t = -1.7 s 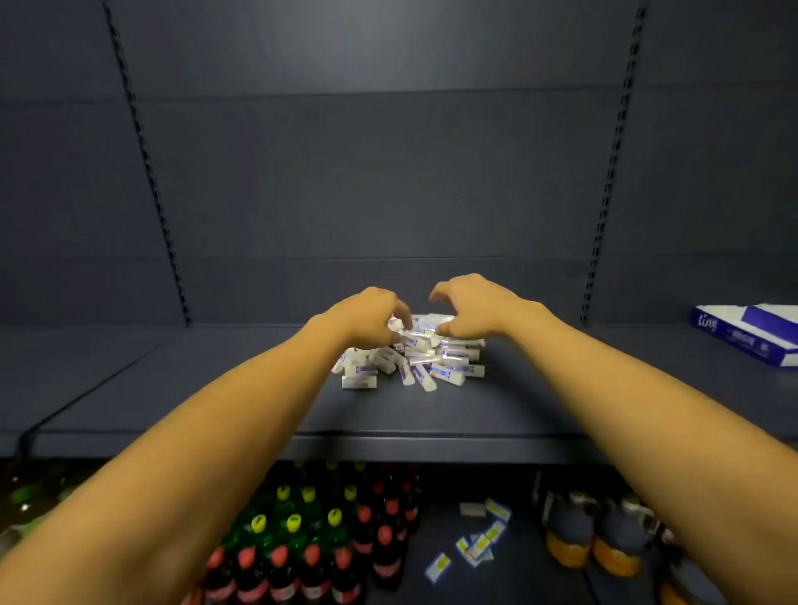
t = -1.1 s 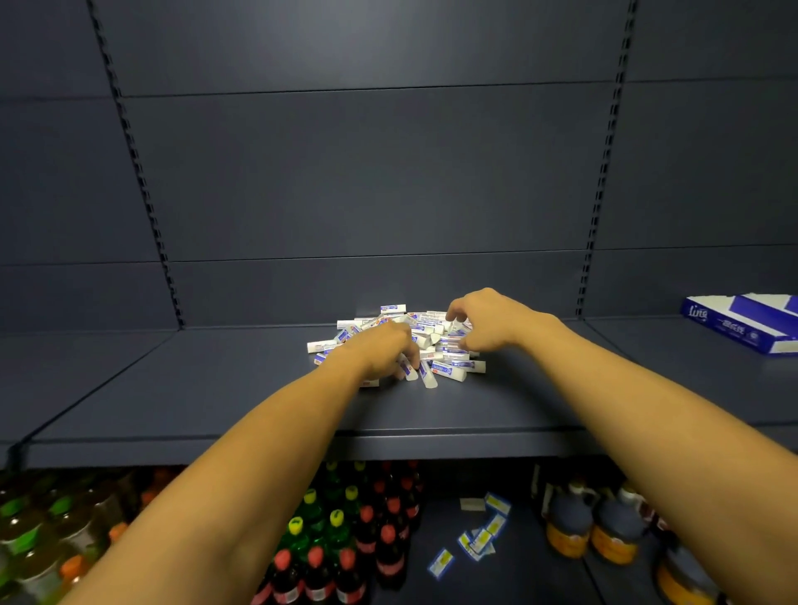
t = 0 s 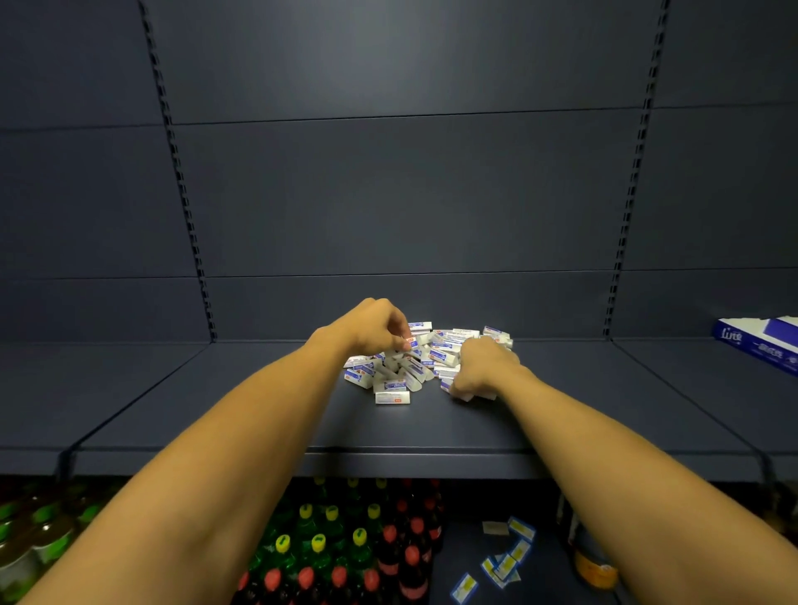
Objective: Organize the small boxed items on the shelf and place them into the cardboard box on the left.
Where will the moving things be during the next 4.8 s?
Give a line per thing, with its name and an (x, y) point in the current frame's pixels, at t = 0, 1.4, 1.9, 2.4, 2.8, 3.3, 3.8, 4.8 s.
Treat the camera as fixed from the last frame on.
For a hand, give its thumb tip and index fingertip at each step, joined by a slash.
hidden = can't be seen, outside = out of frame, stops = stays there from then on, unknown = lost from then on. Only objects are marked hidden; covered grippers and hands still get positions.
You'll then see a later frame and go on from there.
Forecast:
small white box with blue label: (405, 343) (695, 322) (765, 314) (759, 293) (756, 301) (761, 302) (743, 318) (723, 332)
small white box with blue label: (454, 389) outside outside outside outside outside outside (797, 291)
left hand: (408, 347)/(407, 344) (701, 326)/(692, 322) (774, 318)/(761, 314) (768, 294)/(758, 291) (761, 302)/(754, 299) (769, 299)/(758, 299) (749, 317)/(736, 318) (727, 325)/(713, 315)
right hand: (462, 393)/(469, 384) outside outside outside outside outside outside (794, 295)/(790, 292)

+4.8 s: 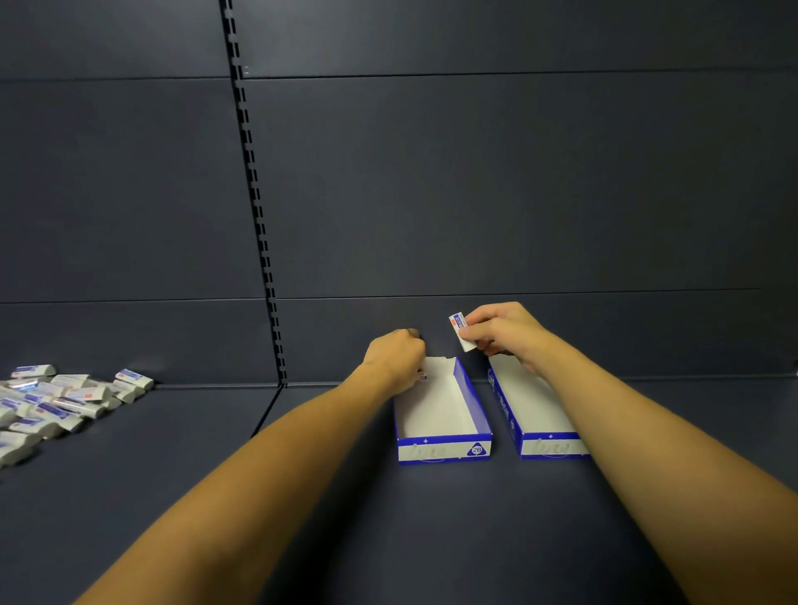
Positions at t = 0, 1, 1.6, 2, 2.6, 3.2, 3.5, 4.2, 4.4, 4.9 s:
small white box with blue label: (420, 375) (415, 390) (409, 390) stops
small white box with blue label: (463, 331) (465, 340) (410, 435) (410, 438) (432, 392) (436, 381) (438, 385) (437, 389) stops
left hand: (421, 368)/(417, 353) (420, 385)/(417, 368) (408, 383)/(410, 369) (406, 381)/(407, 369) (407, 383)/(408, 369) (407, 393)/(405, 376) (406, 393)/(406, 378) (407, 392)/(407, 377) (407, 394)/(408, 378) (387, 349)/(386, 352)
right hand: (462, 335)/(461, 330) (466, 344)/(464, 341) (443, 385)/(443, 385) (396, 426)/(423, 414) (426, 406)/(430, 383) (425, 389)/(430, 376) (431, 391)/(436, 376) (431, 393)/(436, 378) (438, 391)/(439, 386) (458, 352)/(450, 347)

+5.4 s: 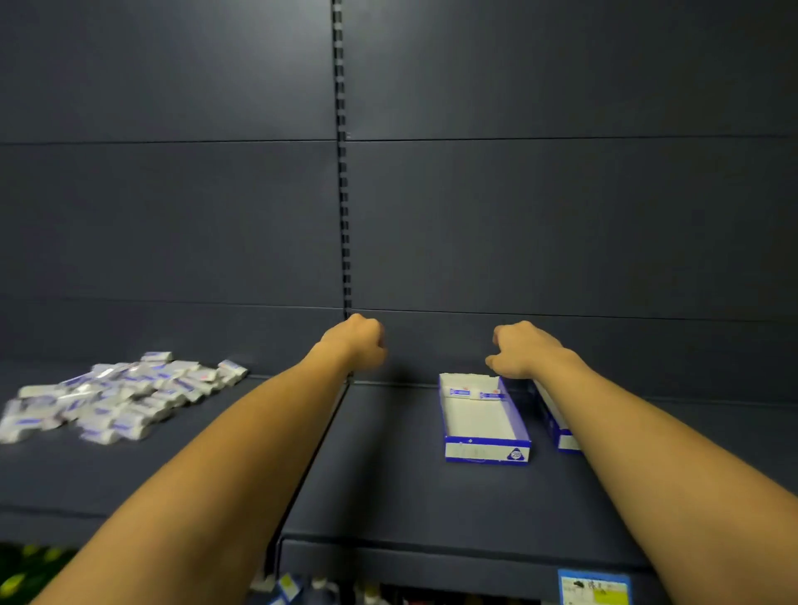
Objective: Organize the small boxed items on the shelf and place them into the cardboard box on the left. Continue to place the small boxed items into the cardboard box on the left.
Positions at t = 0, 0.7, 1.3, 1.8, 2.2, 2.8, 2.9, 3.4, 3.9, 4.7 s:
small white box with blue label: hidden hidden hidden hidden (188, 384) (188, 384) (188, 384) (190, 385) (193, 344) (313, 367)
small white box with blue label: hidden hidden hidden hidden hidden (145, 386) (145, 385) (132, 343) (130, 333) (263, 339)
left hand: (372, 351)/(366, 354) (140, 403)/(154, 392) (72, 398)/(98, 386) (119, 368)/(140, 363) (129, 360)/(144, 362) (137, 381)/(153, 377) (138, 381)/(155, 376) (126, 346)/(134, 337) (126, 334)/(131, 328) (264, 341)/(259, 333)
right hand: (492, 359)/(500, 349) (264, 393)/(268, 379) (171, 387)/(170, 375) (180, 372)/(178, 361) (196, 371)/(193, 362) (198, 373)/(195, 368) (194, 377)/(192, 374) (191, 391)/(188, 385) (192, 351)/(193, 338) (304, 368)/(321, 364)

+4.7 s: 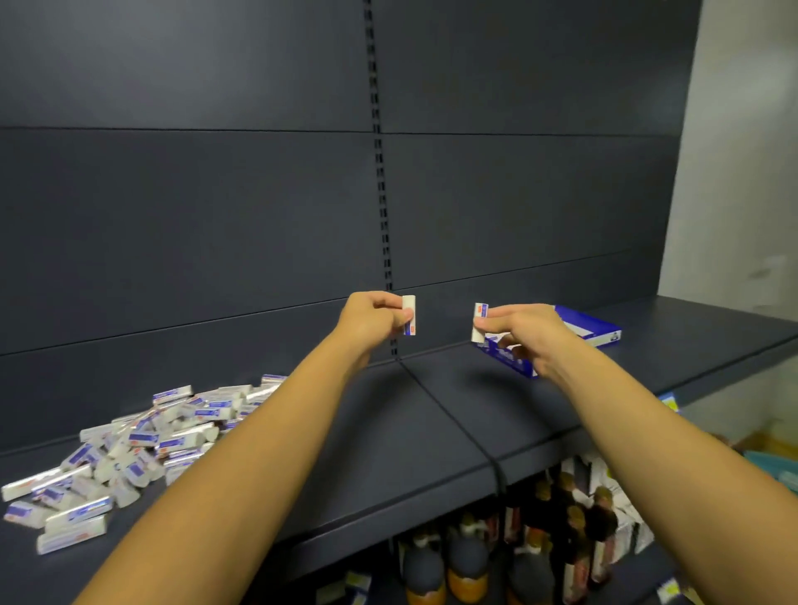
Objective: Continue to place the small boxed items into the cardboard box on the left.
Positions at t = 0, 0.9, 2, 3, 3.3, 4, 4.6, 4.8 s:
small white box with blue label: (480, 322) (585, 306) (517, 293) (515, 331) (519, 330) (524, 326) (510, 333) (508, 337)
small white box with blue label: (409, 316) (518, 304) (483, 300) (477, 312) (477, 312) (474, 315) stops
left hand: (406, 318)/(408, 310) (518, 303)/(518, 298) (481, 301)/(485, 297) (475, 313)/(479, 309) (475, 313)/(479, 309) (473, 316)/(475, 312) stops
right hand: (474, 325)/(478, 320) (576, 304)/(579, 301) (513, 295)/(507, 295) (505, 333)/(500, 332) (507, 334)/(504, 334) (509, 329)/(508, 328) (498, 334)/(498, 333) (500, 340)/(501, 337)

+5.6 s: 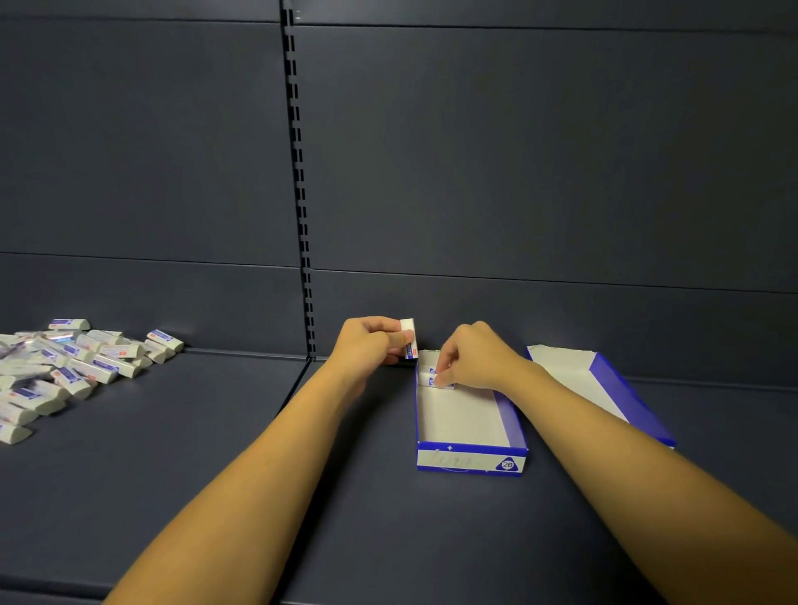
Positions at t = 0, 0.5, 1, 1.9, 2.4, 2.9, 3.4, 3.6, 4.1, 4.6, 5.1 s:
blue and white cardboard tray: (466, 414) (466, 414) (466, 414) (466, 414) (475, 413) (474, 410) (459, 394) stops
small white box with blue label: (409, 338) (429, 320) (452, 322) (475, 380) (474, 381) (478, 380) (481, 383) (481, 383) (481, 383) (481, 383) hidden
left hand: (409, 338)/(409, 336) (431, 318)/(424, 321) (427, 320)/(428, 321) (443, 387)/(432, 358) (440, 387)/(432, 362) (448, 384)/(443, 351) (399, 330)/(405, 324) (336, 340)/(344, 339) (151, 382)/(153, 389) outside outside
right hand: (434, 379)/(437, 376) (437, 328)/(435, 318) (457, 322)/(455, 317) (487, 367)/(480, 364) (476, 368)/(471, 365) (477, 377)/(478, 374) (504, 342)/(500, 326) (493, 345)/(488, 328) (338, 387)/(336, 367) (98, 399)/(116, 384) (78, 365)/(80, 356)

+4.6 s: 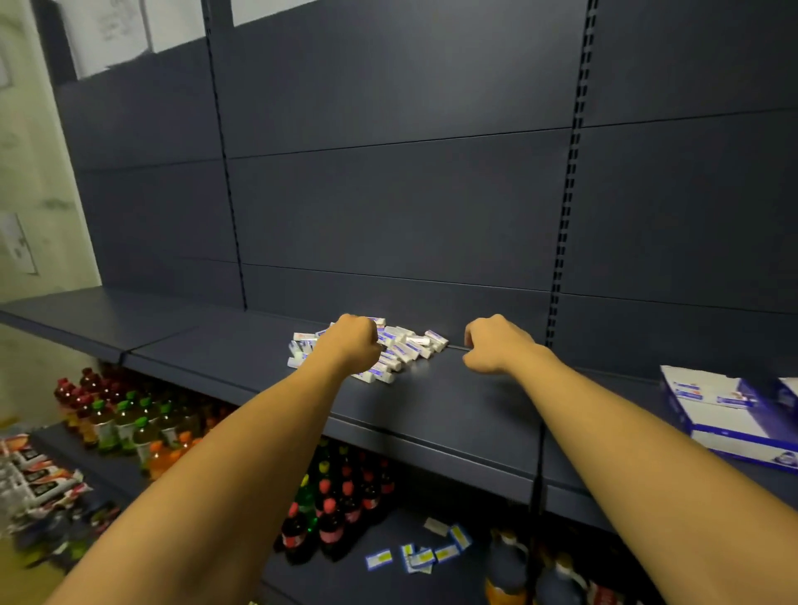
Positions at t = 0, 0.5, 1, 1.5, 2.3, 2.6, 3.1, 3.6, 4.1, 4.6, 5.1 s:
small white box with blue label: hidden hidden hidden (387, 334) (376, 294) (407, 299) (481, 319) (569, 344) (623, 330) (657, 320) (666, 347)
small white box with blue label: hidden hidden hidden (422, 339) (434, 302) (458, 307) (529, 345) (642, 381) (690, 356) (722, 338) (718, 356)
left hand: (367, 345)/(364, 351) (350, 338)/(353, 339) (378, 331)/(387, 329) (382, 332)/(387, 328) (373, 298)/(374, 295) (406, 305)/(403, 303) (476, 325)/(474, 323) (565, 351)/(559, 347) (620, 336)/(612, 334) (656, 327)/(649, 326) (665, 350)/(665, 352)
right hand: (479, 357)/(475, 352) (438, 340)/(432, 336) (440, 327)/(430, 323) (423, 338)/(423, 334) (437, 306)/(434, 302) (464, 311)/(461, 307) (533, 351)/(531, 347) (652, 388)/(654, 381) (697, 363)/(696, 355) (731, 342)/(729, 335) (720, 357)/(722, 355)

